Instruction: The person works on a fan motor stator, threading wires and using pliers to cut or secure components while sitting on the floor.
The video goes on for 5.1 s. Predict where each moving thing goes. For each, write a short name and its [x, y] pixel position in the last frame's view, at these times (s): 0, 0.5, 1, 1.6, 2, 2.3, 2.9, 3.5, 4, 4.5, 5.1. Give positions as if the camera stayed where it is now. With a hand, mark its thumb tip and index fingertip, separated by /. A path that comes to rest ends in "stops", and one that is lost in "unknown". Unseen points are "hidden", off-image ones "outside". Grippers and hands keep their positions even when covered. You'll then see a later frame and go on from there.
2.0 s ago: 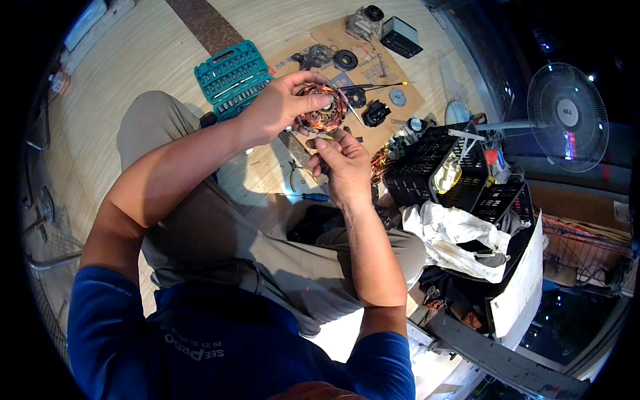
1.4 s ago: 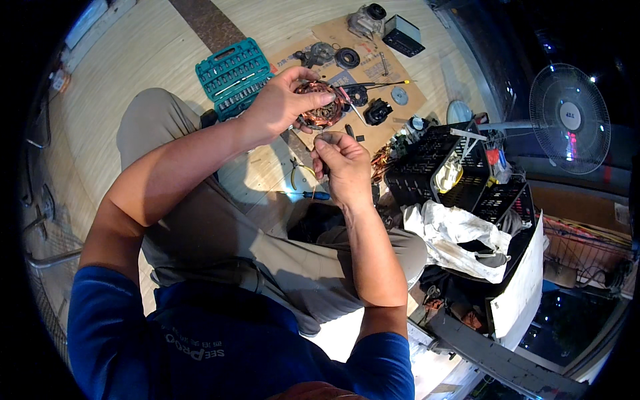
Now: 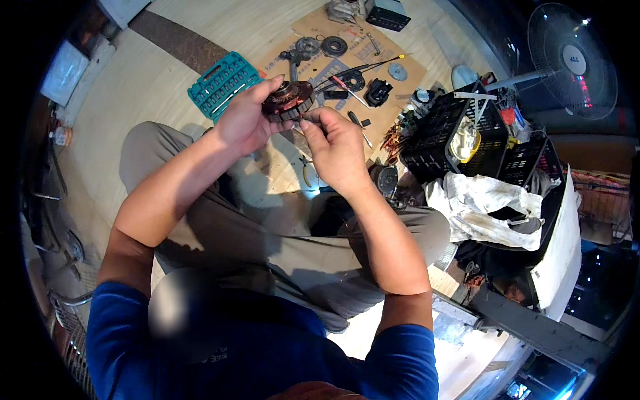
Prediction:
left hand: [277, 76]/[293, 87] [285, 75]/[297, 83] [291, 77]/[292, 74] [292, 79]/[289, 72] [294, 83]/[290, 70] [291, 78]/[288, 70] [288, 78]/[283, 68] [287, 75]/[287, 66] [293, 80]/[292, 71] [301, 96]/[299, 70] [302, 99]/[306, 72]
right hand: [305, 124]/[305, 124] [307, 127]/[304, 127] [306, 122]/[305, 125] [308, 125]/[306, 126] [310, 123]/[306, 127] [302, 122]/[305, 126] [303, 125]/[300, 125] [296, 131]/[294, 128] [319, 117]/[316, 116] stops

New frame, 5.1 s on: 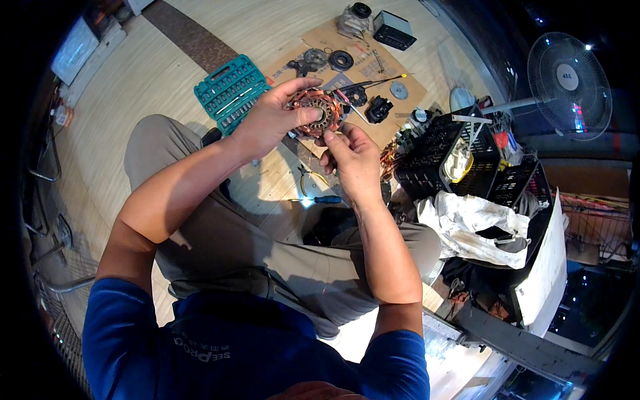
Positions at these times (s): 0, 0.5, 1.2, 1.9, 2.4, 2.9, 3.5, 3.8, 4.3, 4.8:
copper-wound motor stator: [314, 113] [304, 107] [285, 96] [294, 98] [294, 97] [294, 100] [297, 98] [305, 100] [308, 104] [307, 106]
yellow-handled pliers: [305, 174] [305, 174] [305, 174] [311, 170] [416, 96] [284, 175] [374, 163] [446, 157] [426, 163] [424, 165]
left hand: [318, 113]/[322, 87] [312, 105]/[306, 86] [287, 95]/[284, 79] [294, 96]/[298, 80] [295, 97]/[300, 77] [298, 102]/[295, 80] [298, 102]/[296, 76] [308, 110]/[304, 78] [311, 119]/[308, 83] [309, 124]/[306, 85]
right hand: [327, 133]/[326, 127] [345, 124]/[352, 122] [328, 181]/[334, 182] [311, 178]/[314, 177] [418, 101]/[421, 94] [298, 167]/[271, 163] [292, 172]/[282, 155] [315, 159]/[326, 142] [311, 157]/[325, 155] [309, 156]/[323, 158]

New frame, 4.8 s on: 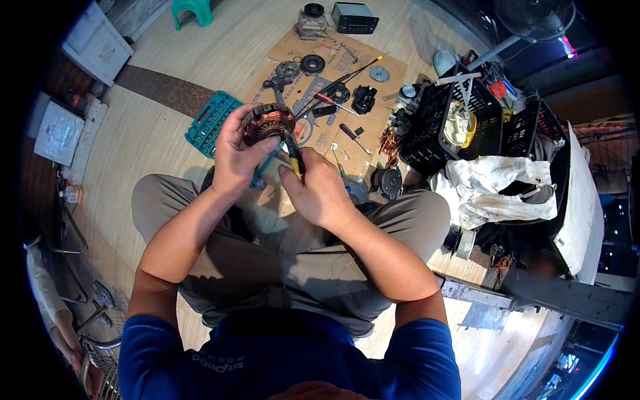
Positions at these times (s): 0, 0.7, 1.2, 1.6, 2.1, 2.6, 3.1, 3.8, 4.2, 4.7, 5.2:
yellow-handled pliers: [295, 161] [295, 161] [294, 160] [291, 163] [290, 160] [290, 166] [289, 165] [289, 173] [291, 174] [289, 173] [284, 176]
left hand: [275, 141]/[261, 106] [281, 148]/[262, 110] [277, 145]/[261, 109] [269, 140]/[259, 105] [265, 138]/[256, 105] [264, 133]/[255, 103] [267, 134]/[255, 105] [252, 126]/[254, 102] [248, 125]/[256, 104] [247, 122]/[259, 105] [247, 120]/[259, 107]
right hand: [286, 170]/[303, 167] [285, 169]/[296, 168] [287, 165]/[294, 168] [281, 170]/[283, 180] [280, 170]/[279, 177] [283, 171]/[277, 176] [282, 168]/[274, 173] [287, 169]/[273, 176] [291, 167]/[274, 178] [288, 167]/[276, 179] [282, 175]/[269, 182]

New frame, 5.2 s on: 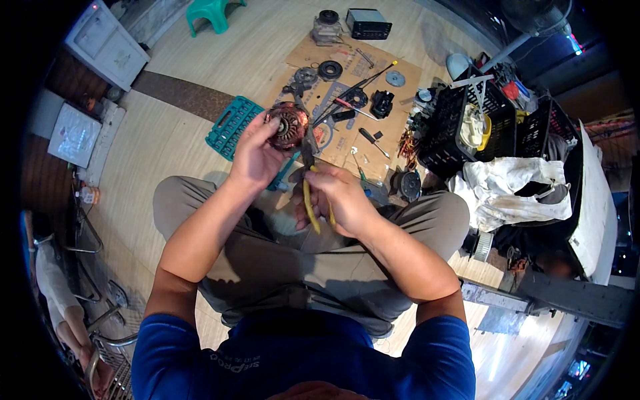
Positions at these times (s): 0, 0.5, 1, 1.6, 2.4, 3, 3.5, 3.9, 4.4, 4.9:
copper-wound motor stator: [286, 126] [283, 126] [304, 138] [291, 132] [306, 147] [306, 146] [309, 148] [308, 148] [299, 138] [300, 134]
yellow-handled pliers: [311, 175] [394, 142] [341, 158] [343, 155] [354, 152] [362, 149] [350, 155] [348, 157] [345, 157] [334, 169]
left hand: [274, 121]/[286, 108] [267, 118]/[284, 110] [300, 136]/[300, 114] [298, 135]/[286, 112] [314, 160]/[306, 122] [307, 149]/[308, 123] [305, 155]/[306, 121] [302, 160]/[307, 121] [284, 128]/[306, 119] [287, 126]/[303, 116]
right hand: [310, 173]/[296, 181] [372, 138]/[372, 137] [331, 163]/[336, 142] [340, 158]/[339, 142] [336, 165]/[331, 150] [348, 151]/[350, 138] [330, 161]/[329, 150] [328, 166]/[328, 150] [339, 141]/[332, 152] [316, 165]/[311, 165]

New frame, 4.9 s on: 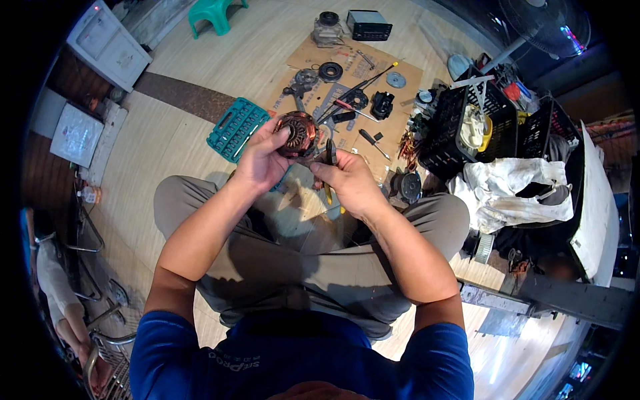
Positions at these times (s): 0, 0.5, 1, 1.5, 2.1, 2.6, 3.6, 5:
copper-wound motor stator: [296, 135] [276, 130] [267, 128] [331, 141] [317, 151] [306, 147] [299, 147] [295, 148]
yellow-handled pliers: [330, 170] [316, 173] hidden hidden [342, 171] [339, 166] [341, 158] [336, 161]
left hand: [283, 127]/[300, 117] [262, 121]/[279, 116] [253, 120]/[266, 112] [323, 135]/[334, 121] [303, 134]/[321, 137] [291, 131]/[314, 141] [300, 138]/[301, 135] [303, 145]/[287, 135]
right hand: [312, 165]/[308, 166] [296, 180]/[297, 181] [308, 148]/[305, 152] [347, 145]/[336, 144] [338, 142]/[326, 156] [331, 147]/[323, 154] [327, 162]/[326, 163] [326, 166]/[327, 156]

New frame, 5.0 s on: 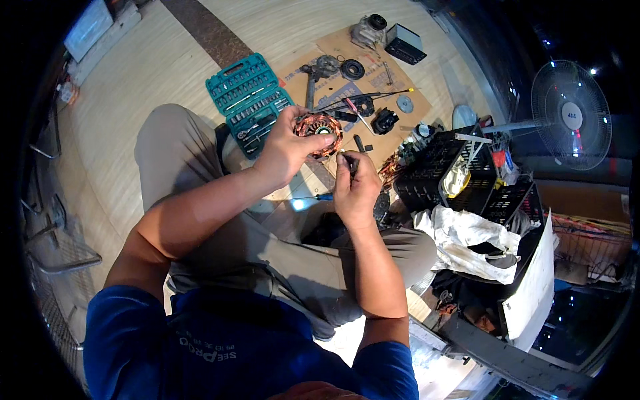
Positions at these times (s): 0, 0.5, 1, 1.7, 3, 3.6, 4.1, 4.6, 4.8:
copper-wound motor stator: [318, 135] [319, 138] [327, 138] [334, 148] [338, 148] stops
yellow-handled pliers: [350, 164] [339, 166] [341, 167] [360, 171] stops
left hand: [331, 136]/[314, 118] [333, 143]/[316, 118] [333, 148]/[325, 111] [319, 123]/[337, 122] [303, 103]/[344, 122] [303, 103]/[344, 123] [303, 101]/[343, 124] [306, 104]/[345, 124] [309, 105]/[345, 124]
right hand: [339, 164]/[345, 156] [341, 168]/[343, 158] [343, 172]/[347, 161] [353, 155]/[348, 149] [355, 157]/[351, 148] [355, 158]/[352, 148] [353, 160]/[353, 150] [361, 157]/[356, 149] [362, 157]/[357, 150]

